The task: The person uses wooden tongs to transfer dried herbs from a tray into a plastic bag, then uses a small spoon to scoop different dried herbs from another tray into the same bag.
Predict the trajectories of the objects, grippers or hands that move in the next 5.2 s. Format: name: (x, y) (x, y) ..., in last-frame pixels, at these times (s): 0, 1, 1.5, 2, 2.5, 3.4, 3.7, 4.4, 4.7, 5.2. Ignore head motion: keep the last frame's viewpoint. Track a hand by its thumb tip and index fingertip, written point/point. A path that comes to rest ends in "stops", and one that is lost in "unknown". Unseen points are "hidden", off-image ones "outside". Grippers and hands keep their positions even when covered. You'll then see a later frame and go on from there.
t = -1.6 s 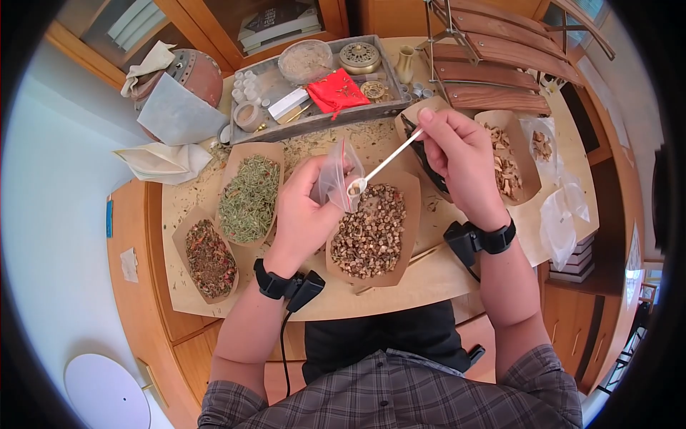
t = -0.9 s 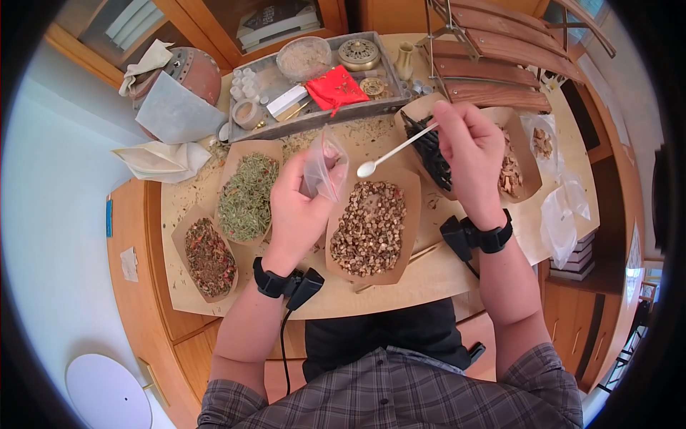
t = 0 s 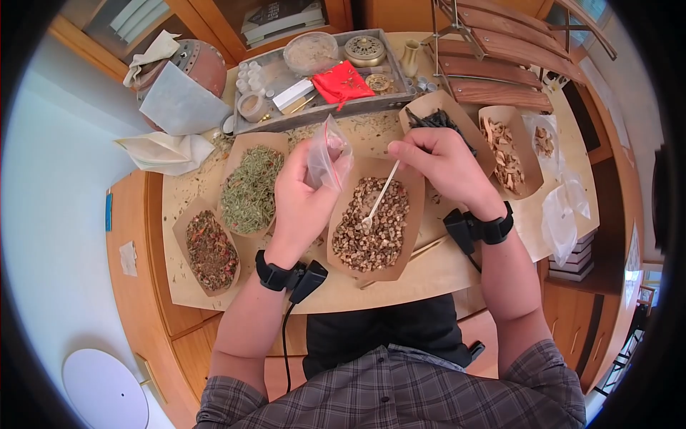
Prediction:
small clear plastic zip bag: (328, 157) (346, 167) (339, 162) (340, 163) (341, 163) (342, 163) (343, 164) (349, 168) stops
long white plastic spoon: (383, 193) (400, 124) (395, 166) (387, 188) (383, 194) stops
left hand: (349, 165)/(334, 140) (362, 173)/(352, 149) (357, 169)/(346, 147) unknown
right hand: (392, 148)/(405, 168) (450, 92)/(436, 110) (418, 120)/(424, 139) (397, 146)/(412, 156) (391, 155)/(409, 167) (390, 153)/(405, 169) (390, 154)/(405, 170) (386, 160)/(405, 173) stops

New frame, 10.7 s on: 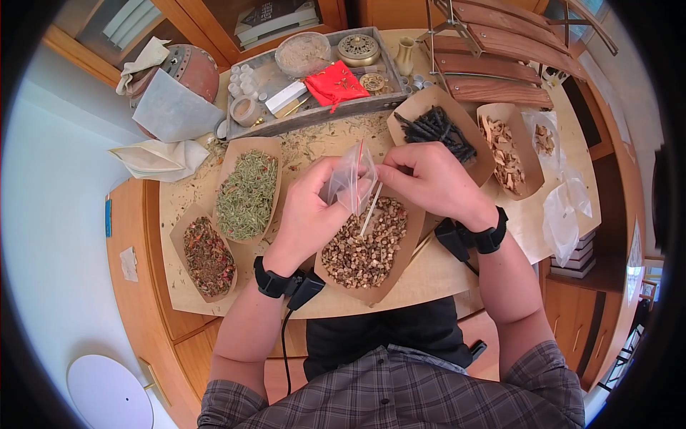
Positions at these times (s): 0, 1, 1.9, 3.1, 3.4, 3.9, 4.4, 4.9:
small clear plastic zip bag: (352, 179) (353, 179) (353, 178) (343, 171) (342, 171) (342, 172) (333, 168) (333, 168)
long white plastic spoon: (371, 209) (371, 210) (372, 209) (375, 211) (377, 211) (388, 143) (396, 163) (375, 212)
left hand: (365, 187)/(358, 171) (366, 185)/(360, 171) (366, 186)/(359, 167) (358, 181)/(348, 153) (358, 181)/(347, 152) (360, 182)/(348, 150) (351, 174)/(340, 150) (350, 173)/(338, 149)
right hand: (376, 173)/(393, 180) (378, 174)/(395, 179) (379, 174)/(393, 178) (379, 169)/(390, 181) (383, 157)/(396, 180) (428, 106)/(421, 125) (426, 117)/(428, 130) (377, 173)/(392, 181)

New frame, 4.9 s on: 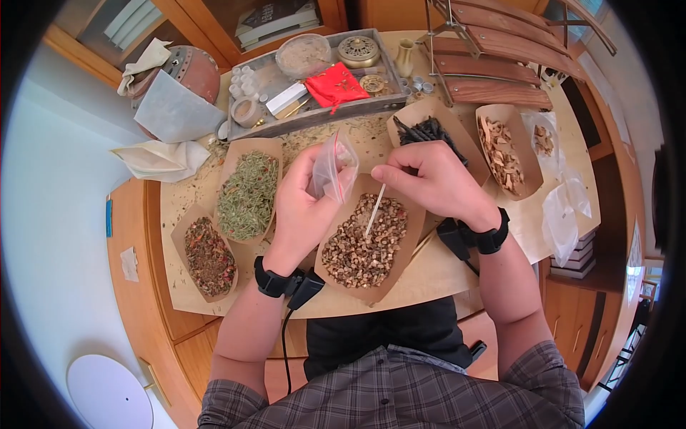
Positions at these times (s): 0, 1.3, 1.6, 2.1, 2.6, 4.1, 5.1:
small clear plastic zip bag: (334, 168) (322, 172) (308, 168) (310, 166) (330, 169) (337, 172) (337, 169)
long white plastic spoon: (375, 212) (395, 140) (392, 181) (383, 211) (378, 210) (391, 128) (392, 159)
left hand: (351, 174)/(339, 150) (342, 177)/(329, 151) (328, 171)/(315, 146) (328, 170)/(313, 143) (350, 175)/(336, 150) (355, 178)/(343, 150) (354, 182)/(339, 150)
right hand: (378, 174)/(392, 181) (440, 100)/(431, 122) (411, 133)/(416, 145) (389, 171)/(397, 176) (383, 167)/(400, 176) (440, 97)/(424, 109) (431, 106)/(428, 136)

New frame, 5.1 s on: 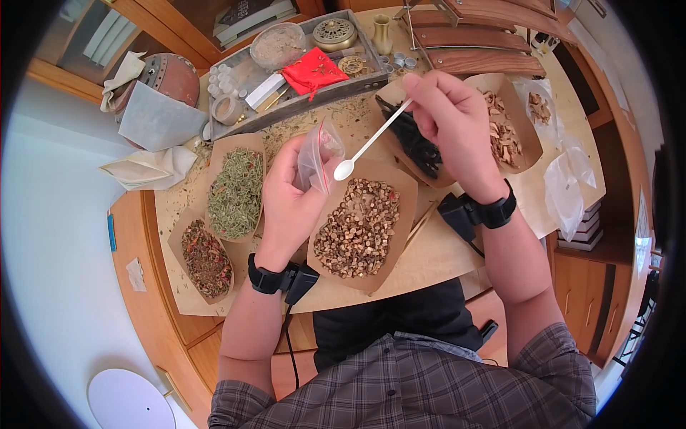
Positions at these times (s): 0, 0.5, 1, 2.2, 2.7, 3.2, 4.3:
small clear plastic zip bag: (319, 157) (321, 157) (322, 159) (328, 171) stops
long white plastic spoon: (373, 139) (367, 143) (362, 148) (354, 162) (354, 161) (354, 161) (351, 165)
left hand: (338, 168)/(320, 136) (340, 168)/(324, 138) (341, 167)/(328, 143) (350, 176)/(341, 153) (349, 176)/(337, 146) (349, 174)/(338, 152) (349, 175)/(341, 154)
right hand: (408, 78)/(410, 111) (399, 85)/(400, 115) (392, 90)/(396, 121) (378, 106)/(383, 130) (379, 104)/(382, 128) (379, 105)/(384, 130) (375, 110)/(382, 133)

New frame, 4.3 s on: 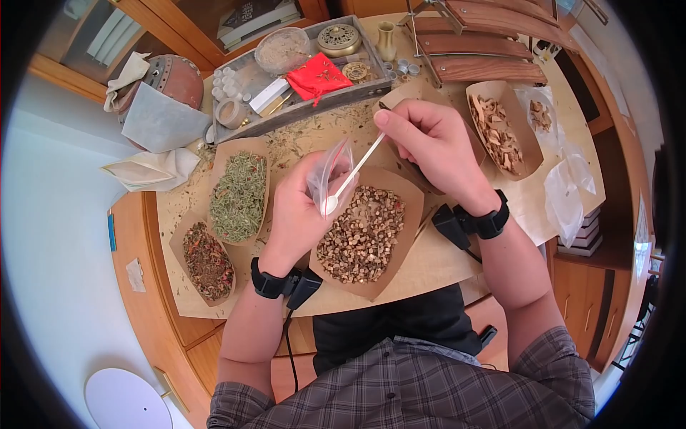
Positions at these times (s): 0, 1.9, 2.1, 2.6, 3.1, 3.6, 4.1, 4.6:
long white plastic spoon: (355, 172) (354, 173) (353, 173) (351, 176) (351, 176) (351, 175) (354, 172) (384, 174)
left hand: (353, 181)/(345, 160) (353, 182)/(343, 160) (352, 182)/(343, 160) (354, 183)/(343, 158) (354, 183)/(343, 161) (354, 184)/(342, 154) (353, 182)/(342, 157) (343, 174)/(332, 150)
right hand: (380, 117)/(385, 140) (378, 119)/(385, 143) (377, 119)/(385, 143) (375, 121)/(386, 147) (374, 121)/(386, 147) (376, 121)/(383, 145) (378, 118)/(384, 143) (399, 112)/(405, 133)

